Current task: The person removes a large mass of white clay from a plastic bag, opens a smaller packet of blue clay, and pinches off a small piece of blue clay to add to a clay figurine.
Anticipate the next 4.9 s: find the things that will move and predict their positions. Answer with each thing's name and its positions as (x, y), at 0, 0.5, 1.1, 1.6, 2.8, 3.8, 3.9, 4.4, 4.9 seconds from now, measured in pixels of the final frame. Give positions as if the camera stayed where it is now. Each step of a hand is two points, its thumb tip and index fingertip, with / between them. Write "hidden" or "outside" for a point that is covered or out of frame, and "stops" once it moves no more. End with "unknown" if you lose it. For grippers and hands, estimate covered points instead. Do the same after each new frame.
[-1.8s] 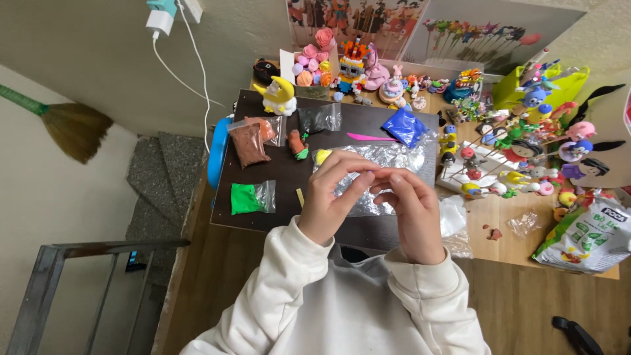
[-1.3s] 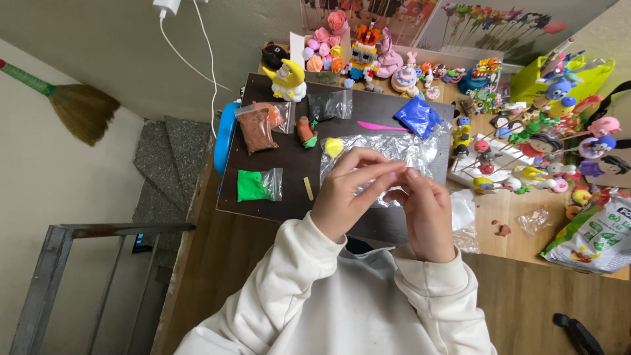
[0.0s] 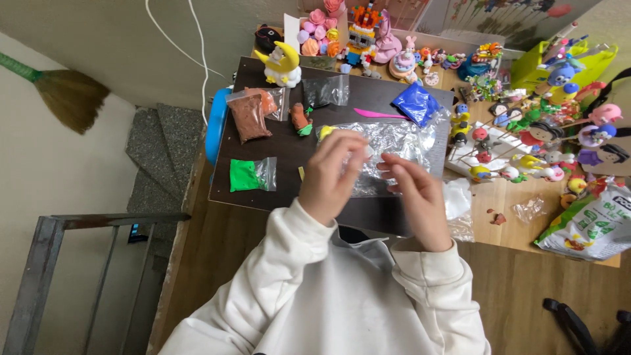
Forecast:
small light-blue clay piece: hidden hidden hidden (459, 183) (397, 207) stops
left hand: (362, 150)/(368, 154) (376, 162)/(378, 166) (406, 179)/(410, 171) (368, 182)/(377, 170) (360, 198)/(367, 188) (358, 198)/(362, 189) stops
right hand: (397, 168)/(384, 157) (395, 171)/(380, 168) (399, 174)/(387, 172) (466, 174)/(438, 191) (398, 225)/(412, 210) (374, 228)/(390, 210) (372, 227)/(388, 211) (377, 223)/(394, 209) (399, 222)/(418, 211)

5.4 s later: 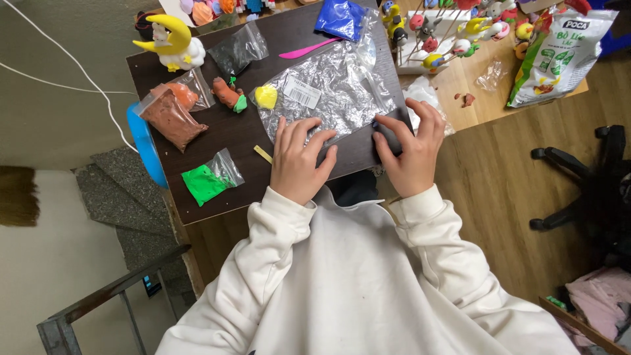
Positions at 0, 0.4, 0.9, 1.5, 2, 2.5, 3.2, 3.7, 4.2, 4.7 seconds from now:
small light-blue clay piece: (375, 123) (378, 125) (380, 141) hidden hidden (376, 144) (373, 145) (359, 174) (319, 188) (311, 185)
left hand: (335, 145)/(333, 134) (334, 146)/(332, 133) (335, 146)/(333, 134) (337, 147)/(333, 133) (337, 146)/(333, 133) (336, 147)/(333, 133) (333, 143)/(332, 133) (363, 179)/(362, 158) (330, 185)/(324, 177) (326, 183)/(321, 175)
right hand: (376, 132)/(380, 118) (381, 125)/(384, 122) (377, 143)/(389, 138) (363, 164)/(370, 144) (366, 163)/(378, 140) (365, 161)/(379, 136) (374, 146)/(380, 142) (368, 168)/(355, 171) (351, 170)/(328, 173) (334, 181)/(325, 174)

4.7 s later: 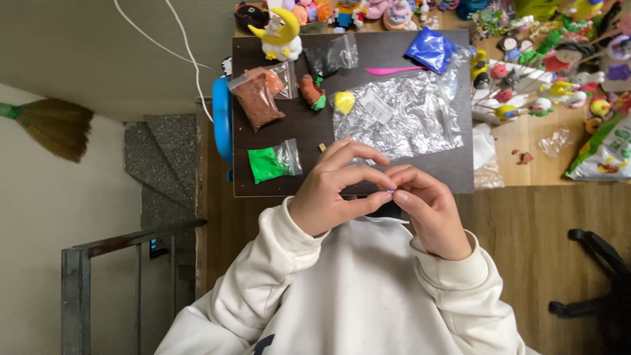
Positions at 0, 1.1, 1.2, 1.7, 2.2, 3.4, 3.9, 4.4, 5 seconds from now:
small light-blue clay piece: (390, 191) (436, 150) (439, 147) (456, 132) (481, 107) (437, 83) (437, 81) (437, 79) (399, 102)
brown clay animal figurine with green trim: (313, 92) (309, 91) (308, 92) (317, 91) (409, 67) (417, 63) (420, 62) (420, 59) (387, 48)
left hand: (391, 195)/(389, 187) (312, 93)/(297, 92) (311, 95)/(294, 94) (318, 99)/(296, 95) (408, 78)/(377, 52) (414, 81)/(378, 35) (420, 78)/(386, 37) (420, 76)/(389, 37) (388, 63)/(351, 28)
right hand: (395, 196)/(386, 188) (442, 147)/(430, 150) (447, 145)/(434, 149) (464, 129)/(451, 140) (491, 107)/(475, 110) (432, 82)/(446, 80) (431, 83)/(448, 82) (429, 81)/(446, 80) (400, 101)/(407, 96)

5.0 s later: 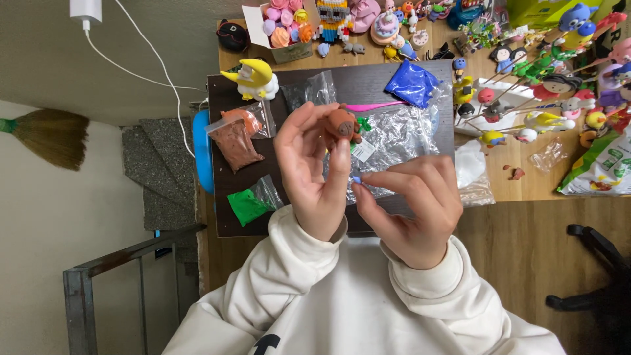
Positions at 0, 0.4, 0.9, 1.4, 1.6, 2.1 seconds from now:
small light-blue clay piece: (356, 180) (412, 184) (427, 203) (428, 204) (428, 204) hidden
brown clay animal figurine with green trim: (342, 127) (295, 121) (307, 118) (313, 118) stops
left hand: (343, 143)/(305, 108) (301, 134)/(263, 105) (307, 128)/(292, 103) (313, 130)/(296, 105) stops
right hand: (358, 178)/(363, 176) (411, 183)/(415, 182) (428, 208)/(433, 206) (427, 210)/(437, 197) (424, 214)/(431, 199) (416, 223)/(420, 207)

